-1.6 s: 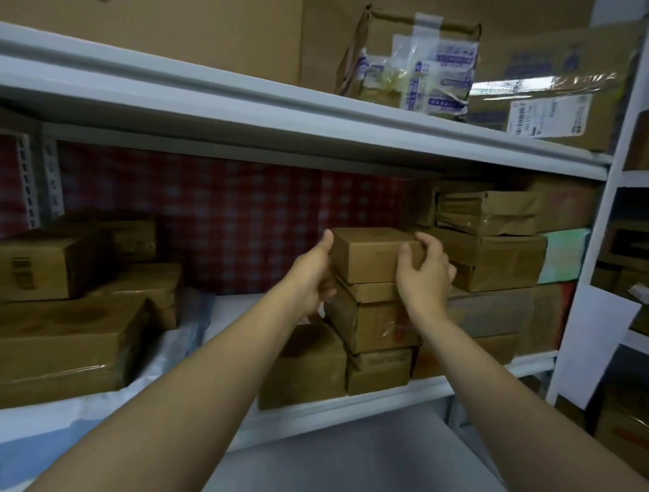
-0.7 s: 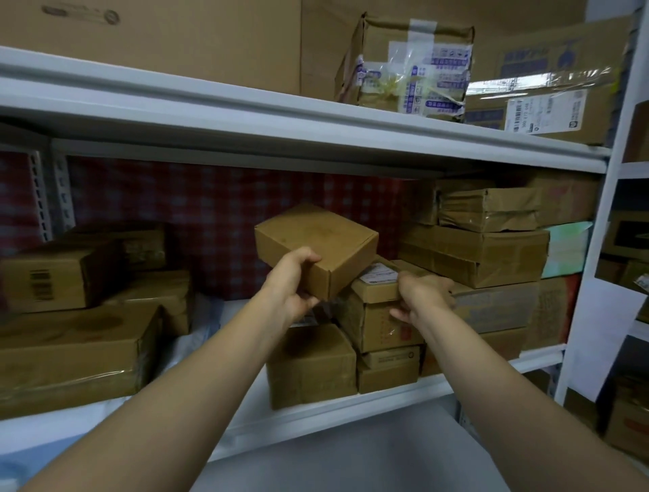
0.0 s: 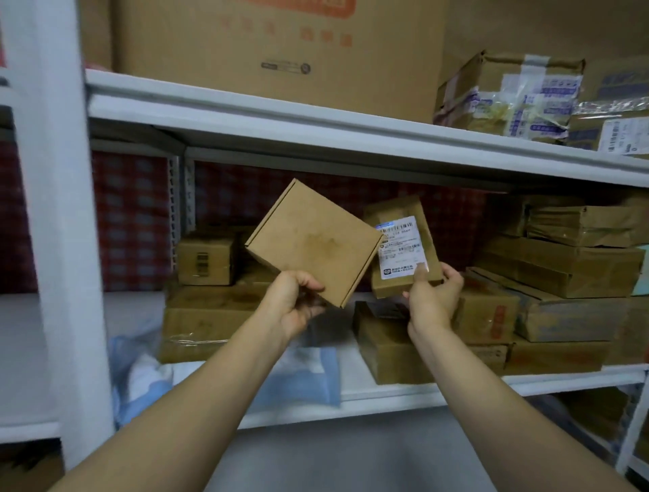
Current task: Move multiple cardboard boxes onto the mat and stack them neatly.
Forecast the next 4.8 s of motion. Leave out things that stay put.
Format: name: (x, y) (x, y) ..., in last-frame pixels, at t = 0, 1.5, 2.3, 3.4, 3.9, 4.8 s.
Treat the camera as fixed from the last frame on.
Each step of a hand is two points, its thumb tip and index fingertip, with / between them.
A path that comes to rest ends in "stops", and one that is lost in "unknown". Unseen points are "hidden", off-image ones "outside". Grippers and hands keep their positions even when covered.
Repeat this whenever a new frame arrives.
small plain cardboard box: (314, 241) (272, 259) (268, 260) stops
flat box with blue-edged shipping label: (403, 246) (325, 258) (327, 256) (227, 292) (207, 293) (207, 293)
dark-stained cardboard box: (393, 350) (393, 350) (393, 350) (393, 350) (393, 350) (349, 298)
left hand: (319, 290)/(318, 271) (255, 261)/(237, 254) (267, 271)/(259, 265) (162, 299)/(160, 281) (327, 317)/(327, 299) (368, 298)/(307, 296)
right hand: (423, 267)/(437, 265) (339, 252)/(349, 245) (346, 265)/(354, 255) (280, 280)/(290, 277) (419, 330)/(443, 331) (390, 299)/(383, 308)

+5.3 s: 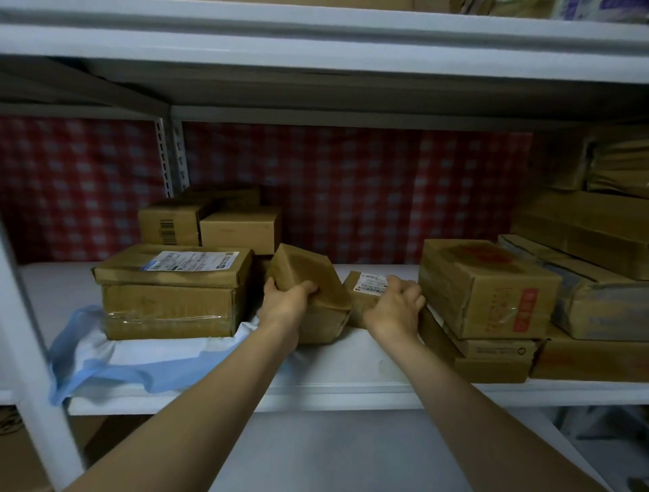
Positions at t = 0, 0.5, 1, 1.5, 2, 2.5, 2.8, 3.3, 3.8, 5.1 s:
dark-stained cardboard box: (308, 293) (313, 297) (316, 273) (306, 228) (190, 209) (178, 164) (203, 167) (226, 200) (194, 189) (194, 189)
small taped box with white label: (367, 294) (365, 302) (376, 273) (398, 229) (336, 223) (341, 200) (335, 183) (289, 172) (264, 152) (243, 160)
left hand: (312, 279)/(273, 276) (318, 279)/(278, 279) (309, 272)/(290, 256) (294, 252)/(267, 216) (136, 201)/(158, 211) (137, 142)/(123, 146) (170, 138)/(148, 150) (204, 146)/(175, 167) (231, 142)/(228, 143) (189, 144)/(183, 161)
right hand: (373, 307)/(391, 277) (354, 286)/(387, 276) (369, 274)/(382, 278) (406, 244)/(399, 245) (307, 259)/(278, 257) (326, 218)/(299, 215) (339, 202)/(316, 200) (310, 178)/(297, 175) (277, 131)/(275, 152) (264, 164)/(259, 174)

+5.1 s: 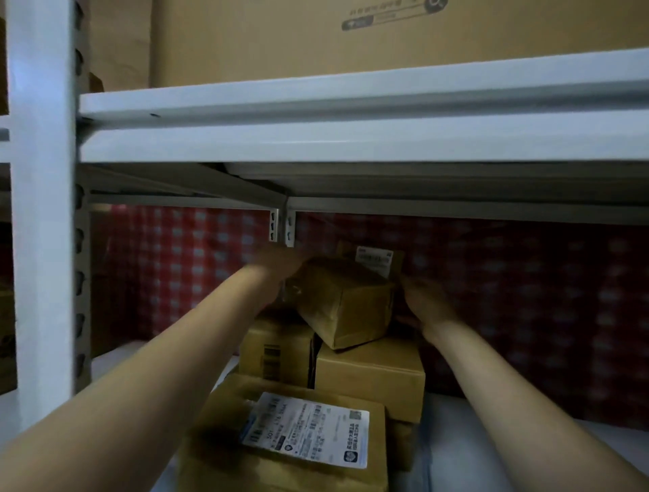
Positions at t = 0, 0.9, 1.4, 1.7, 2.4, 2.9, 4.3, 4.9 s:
dark-stained cardboard box: (343, 301) (343, 301) (343, 301) (343, 301) (343, 301) (317, 292) (297, 291) (289, 282)
small taped box with white label: (369, 263) (367, 268) (355, 262) (346, 261) stops
left hand: (315, 248)/(301, 264) (286, 250)/(289, 262) (296, 233)/(300, 249) (313, 215)/(317, 236) (297, 216)/(305, 250) (293, 222)/(302, 246) (225, 273)/(226, 282) (322, 264)/(328, 275)
right hand: (396, 270)/(388, 281) (388, 251)/(385, 263) (371, 262)/(375, 259) (361, 255)/(371, 247) (385, 259)/(390, 251) (352, 248)/(347, 269) (314, 253)/(335, 271) (382, 300)/(381, 311)

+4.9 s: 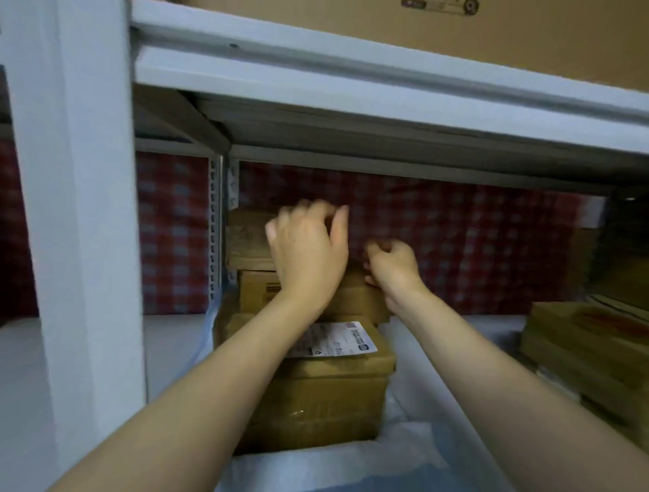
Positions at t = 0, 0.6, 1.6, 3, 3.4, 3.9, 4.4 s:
cardboard box with red print: (593, 350) (593, 350) (491, 270) (293, 301) stops
thin narrow box with wraparound label: (578, 401) (578, 401) (578, 401) (578, 401) (590, 392) (494, 364) (509, 419)
flat mailer box with barcode label: hidden (645, 449) (645, 449) (645, 449) (645, 449) (645, 449) (614, 415)
left hand: (339, 206)/(334, 217) (549, 295)/(511, 290) (575, 275)/(437, 286) (443, 329)/(424, 285) (564, 378)/(565, 368) (547, 381)/(516, 372) (509, 414)/(514, 416)
right hand: (365, 238)/(364, 247) (622, 285)/(634, 283) (572, 290)/(545, 283) (472, 318)/(472, 315) (608, 393)/outside (617, 384)/(603, 377) (622, 418)/(642, 407)

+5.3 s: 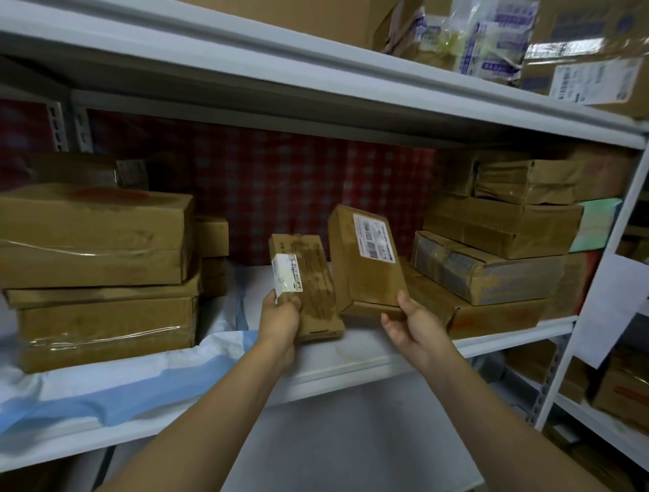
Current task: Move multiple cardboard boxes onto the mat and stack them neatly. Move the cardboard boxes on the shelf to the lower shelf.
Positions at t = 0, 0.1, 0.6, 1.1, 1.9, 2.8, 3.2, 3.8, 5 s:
thin narrow box with wraparound label: (304, 285) (300, 278) (264, 226) (248, 207) (117, 191) (101, 186) stops
flat mailer box with barcode label: (366, 262) (348, 253) (312, 229) (276, 183) (117, 158) (101, 153) stops
box with blue print and barcode label: (455, 173) (455, 173) (455, 173) (455, 173) (455, 173) (455, 173) (455, 173) (459, 171) (430, 188)
worn box marked 7780: (527, 181) (527, 181) (527, 181) (527, 181) (527, 181) (527, 181) (527, 181) (529, 180) (515, 187)
left hand: (293, 300)/(289, 287) (295, 290)/(293, 280) (278, 252)/(275, 243) (234, 159)/(168, 114) (18, 165)/outside (324, 198)/(334, 215) (469, 202)/(446, 187) (468, 170)/(433, 173) (403, 184)/(415, 178)
right hand: (394, 294)/(387, 292) (382, 286)/(375, 282) (347, 259)/(338, 252) (336, 197)/(308, 207) (174, 152)/(160, 170) (394, 182)/(374, 206) (534, 192)/(551, 185) (532, 179)/(581, 166) (577, 185)/(562, 173)

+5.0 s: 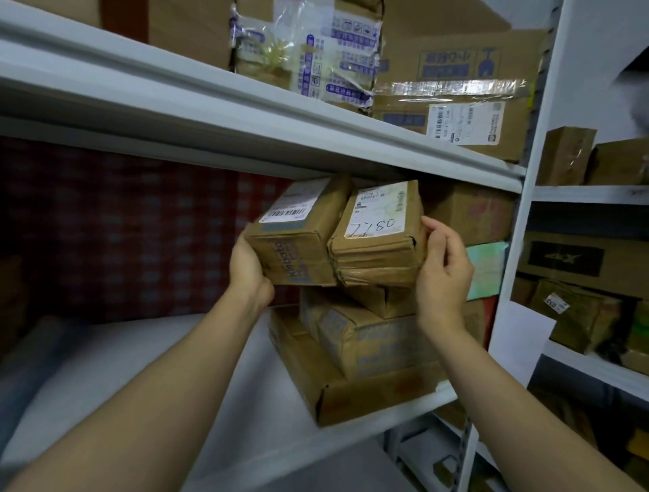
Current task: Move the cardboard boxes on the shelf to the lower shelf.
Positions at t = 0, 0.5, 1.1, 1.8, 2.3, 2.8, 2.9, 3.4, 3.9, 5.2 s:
box with blue print and barcode label: (297, 231) (194, 289) outside outside outside outside outside outside outside hidden
worn box marked 7780: (377, 233) (299, 290) outside outside outside outside outside outside outside hidden
left hand: (255, 226)/(275, 219) (108, 286)/(172, 283) outside outside outside outside outside outside outside (334, 331)/(314, 312)
right hand: (439, 232)/(425, 218) (356, 295)/(344, 285) outside outside outside outside outside outside outside (428, 347)/(438, 341)

